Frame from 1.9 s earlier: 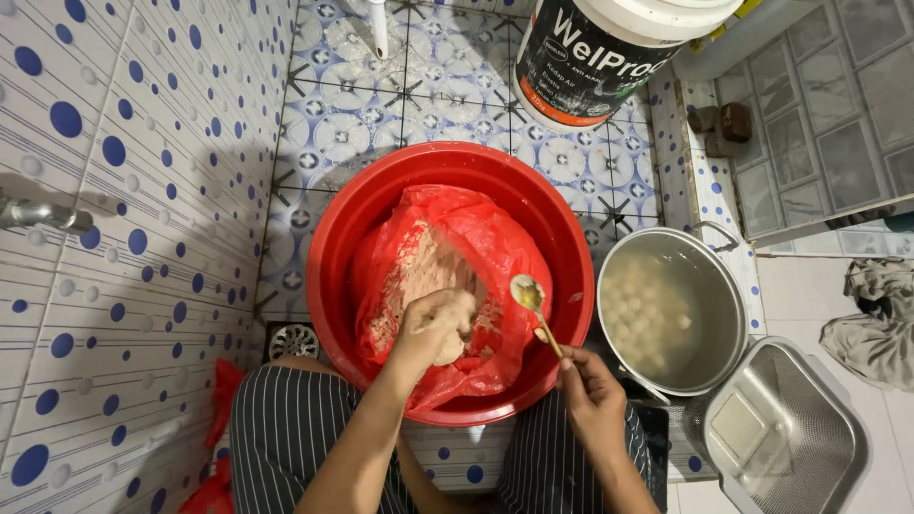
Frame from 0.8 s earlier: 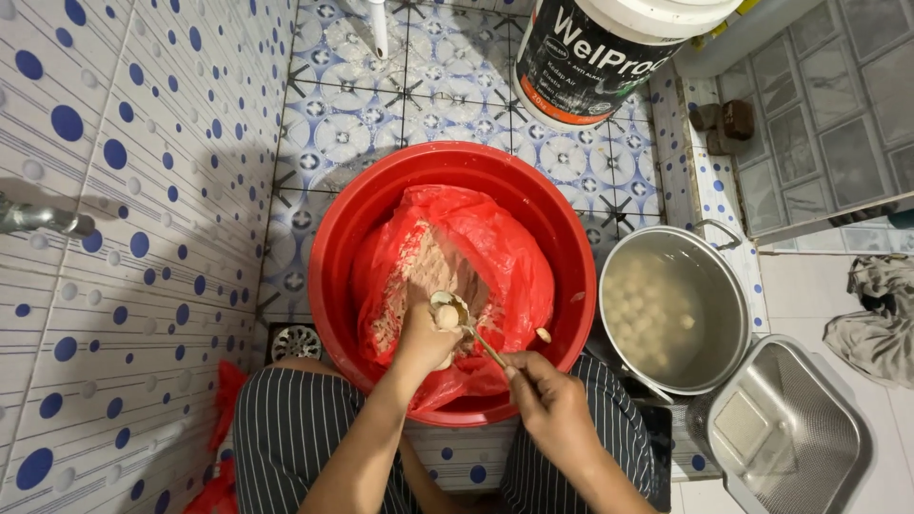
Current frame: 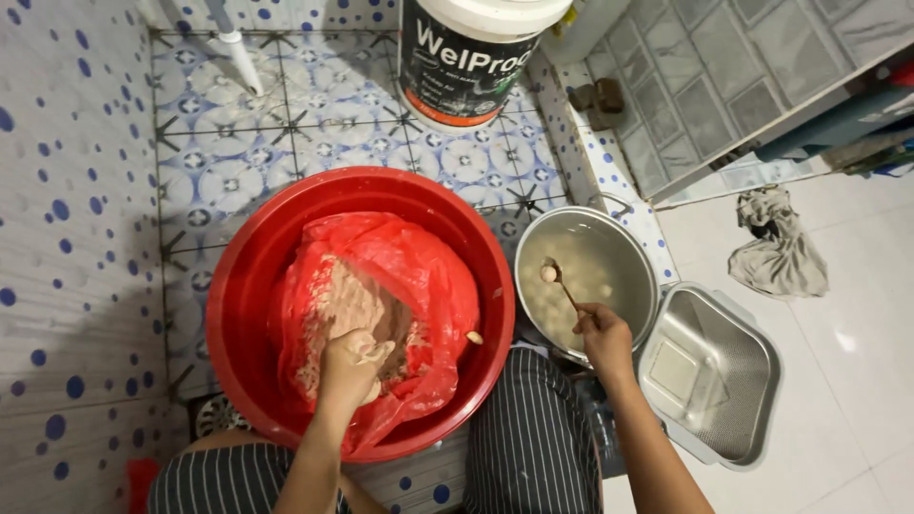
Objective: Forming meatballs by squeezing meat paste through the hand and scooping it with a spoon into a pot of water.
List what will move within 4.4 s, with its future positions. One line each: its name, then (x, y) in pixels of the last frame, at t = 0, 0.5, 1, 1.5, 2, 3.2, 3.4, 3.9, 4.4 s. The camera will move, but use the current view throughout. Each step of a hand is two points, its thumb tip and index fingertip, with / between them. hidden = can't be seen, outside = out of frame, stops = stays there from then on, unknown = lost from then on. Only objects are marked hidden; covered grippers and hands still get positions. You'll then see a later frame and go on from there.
gold metal spoon: (564, 288) (507, 293) (423, 390) (428, 394) (467, 351) stops
handful of meat paste: (367, 357) (368, 360) (374, 356) (357, 348) (350, 362) (377, 353) (382, 359) (381, 371) (384, 369)
left hand: (389, 351)/(379, 352) (379, 345)/(365, 345) (375, 329)/(375, 326) (372, 333)/(363, 323) (370, 348)/(354, 326) (382, 333)/(378, 319) (411, 351)/(402, 333) (408, 351)/(392, 360) (411, 362)/(407, 345)
right hand: (586, 315)/(579, 308) (536, 324)/(523, 322) (451, 405)/(438, 404) (470, 415)/(453, 413) (491, 383)/(481, 376) stops

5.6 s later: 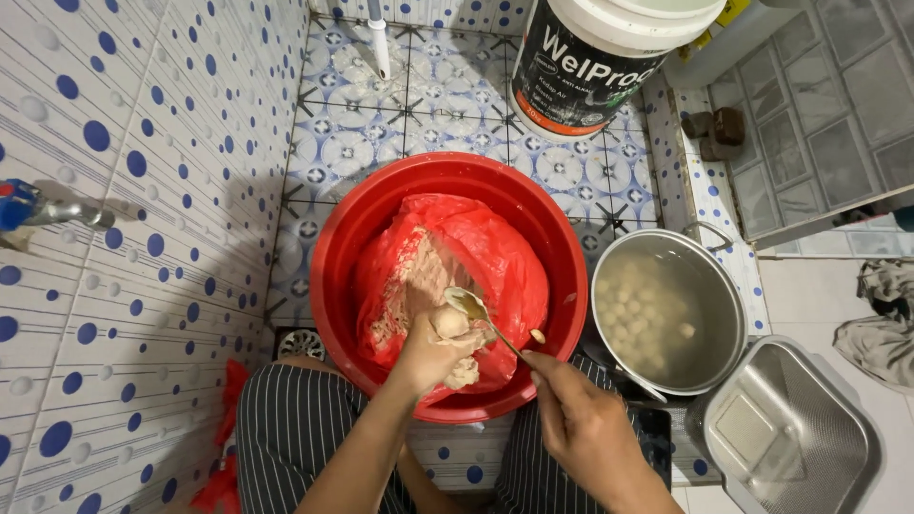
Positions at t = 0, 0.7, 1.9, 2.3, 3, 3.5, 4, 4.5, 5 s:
gold metal spoon: (491, 326) (483, 342) (647, 280) (515, 378) (503, 400) (619, 472) (630, 441) (724, 373) (728, 439)
handful of meat paste: (456, 343) (452, 342) (449, 334) (456, 341) (420, 339) (396, 351) (390, 367) (395, 355) (393, 346)
left hand: (485, 338)/(484, 335) (466, 342)/(463, 325) (471, 324)/(461, 324) (472, 318)/(451, 282) (434, 315)/(440, 311) (426, 348)/(421, 327) (418, 355)/(417, 332) (422, 357)/(412, 346) (425, 352)/(418, 316)
right hand: (535, 384)/(527, 353) (520, 379)/(503, 373) (661, 314)/(656, 312) (544, 409)/(530, 399) (538, 445)/(519, 439) outside (611, 480)/(640, 460) (712, 407)/(716, 407) outside

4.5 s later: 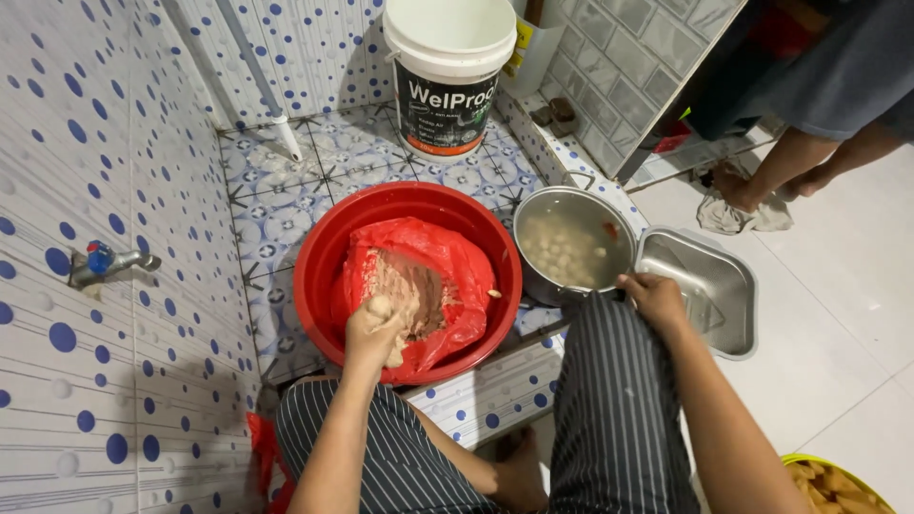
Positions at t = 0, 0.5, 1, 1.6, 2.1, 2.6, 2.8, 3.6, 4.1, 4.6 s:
gold metal spoon: (615, 250) (629, 280) (630, 309) (539, 302) (518, 237) (457, 217) (446, 217) (439, 240) (438, 259) (475, 251)
handful of meat paste: (386, 320) (382, 312) (388, 313) (402, 297) (427, 282) (431, 270) (425, 261) (422, 279) (421, 292) (411, 299)
pale round meatball: hidden hidden hidden hidden hidden (427, 261) (421, 252) (417, 271) (414, 258) (457, 241)
left hand: (406, 313)/(395, 309) (406, 305)/(392, 285) (422, 304)/(408, 305) (419, 297)/(401, 266) (427, 255)/(444, 272) (461, 262)/(444, 263) (461, 255)/(448, 257) (445, 274)/(437, 274) (438, 283)/(435, 281) (428, 292)/(420, 301)
right hand: (619, 274)/(624, 277) (620, 363)/(597, 374) (488, 408)/(451, 397) (578, 327)/(563, 339) (551, 247)/(538, 265) (497, 227)/(483, 235) (485, 228)/(477, 241) (480, 257)/(470, 242) (471, 269)/(461, 270) (507, 266)/(500, 266)

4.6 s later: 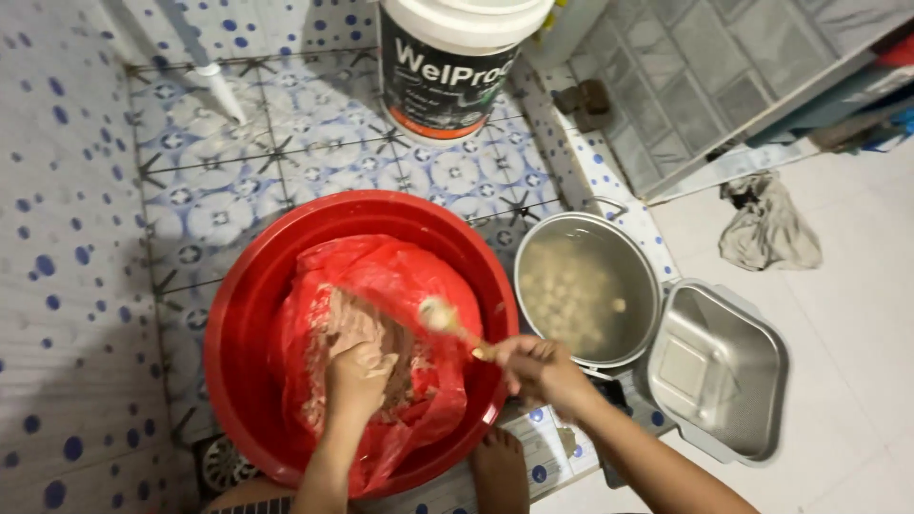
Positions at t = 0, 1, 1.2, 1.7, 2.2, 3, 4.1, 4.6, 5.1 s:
gold metal spoon: (460, 331) (449, 351) (423, 400) (439, 383) (437, 414) (439, 429) (447, 386) (450, 353) (416, 357)
handful of meat paste: (370, 367) (365, 370) (372, 374) (350, 352) (339, 357) (362, 363) (367, 363) (376, 368) (385, 372)
left hand: (393, 356)/(381, 370) (372, 343)/(356, 327) (394, 356)/(377, 331) (370, 338)/(371, 336) (367, 348)/(362, 355) (390, 367)/(381, 358) (398, 362)/(384, 361) (392, 345)/(401, 356) (416, 375)/(406, 365)
right hand: (501, 360)/(493, 361) (493, 368)/(476, 368) (462, 408)/(454, 414) (480, 398)/(468, 396) (481, 427)/(469, 435) (485, 437)/(469, 441) (489, 410)/(474, 406) (493, 393)/(481, 373) (465, 399)/(453, 372)

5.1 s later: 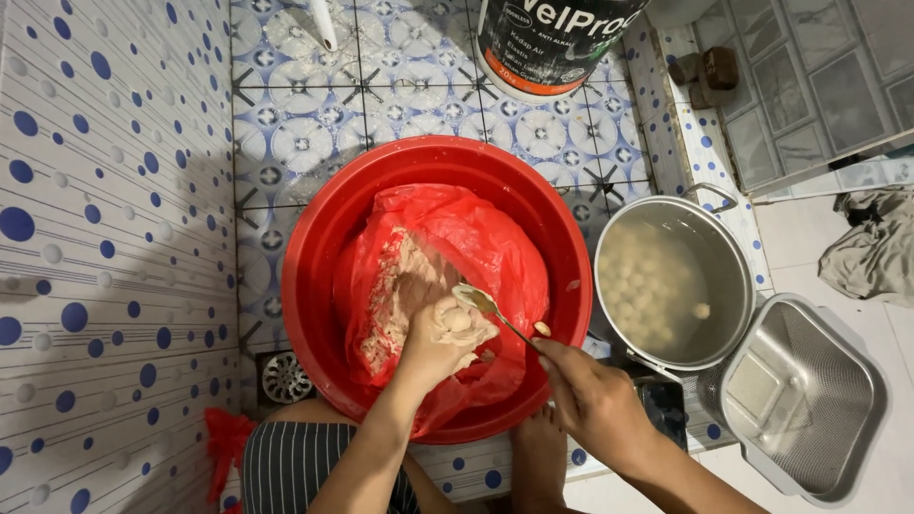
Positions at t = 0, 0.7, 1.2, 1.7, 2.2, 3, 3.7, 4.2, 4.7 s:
gold metal spoon: (500, 317) (489, 333) (546, 307) (640, 288) (570, 293) (520, 355) (499, 384) (502, 371) (504, 365)
handful of meat paste: (458, 326) (453, 337) (442, 320) (434, 316) (442, 317) (477, 316) (420, 306) (439, 308) (435, 309)
pale round meatball: (456, 317) (462, 322) (526, 286) hidden hidden hidden hidden hidden hidden
left hand: (489, 335)/(482, 323) (473, 334)/(471, 336) (463, 312)/(444, 331) (455, 314)/(447, 322) (473, 296)/(449, 306) (509, 322)/(491, 334) (444, 300)/(440, 285) (471, 306)/(458, 308) (470, 317)/(461, 297)
right hand: (545, 370)/(538, 341) (529, 368)/(511, 362) (582, 343)/(568, 343) (659, 317)/(652, 310) (596, 333)/(582, 327) (547, 366)/(534, 369) (542, 405)/(531, 406) (545, 393)/(531, 395) (545, 390)/(533, 393)

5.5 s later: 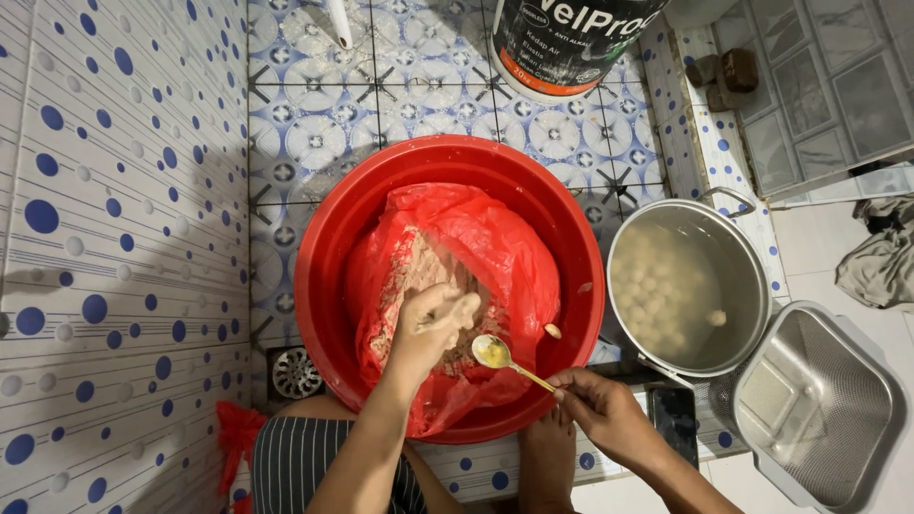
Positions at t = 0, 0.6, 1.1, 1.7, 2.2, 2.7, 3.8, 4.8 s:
gold metal spoon: (516, 367) (519, 364) (533, 344) (542, 333) (523, 316) (507, 320) (619, 295) (539, 324)
handful of meat paste: (444, 313) (440, 311) (452, 312) (446, 310) (463, 324) (465, 335) (454, 322) (457, 330)
pale round meatball: hidden hidden hidden (445, 301) (460, 318) (464, 322) (601, 266) hidden
left hand: (477, 302)/(471, 316) (476, 319)/(461, 320) (482, 322)/(479, 304) (492, 324)/(477, 314) (497, 336)/(493, 314) (504, 334)/(500, 322) (473, 323)/(464, 330) (479, 307)/(457, 316)
right hand: (556, 395)/(544, 397) (559, 392)/(547, 393) (574, 379)/(558, 370) (581, 371)/(566, 361) (569, 364)/(559, 337) (555, 365)/(548, 340) (646, 332)/(636, 320) (571, 361)/(561, 348)

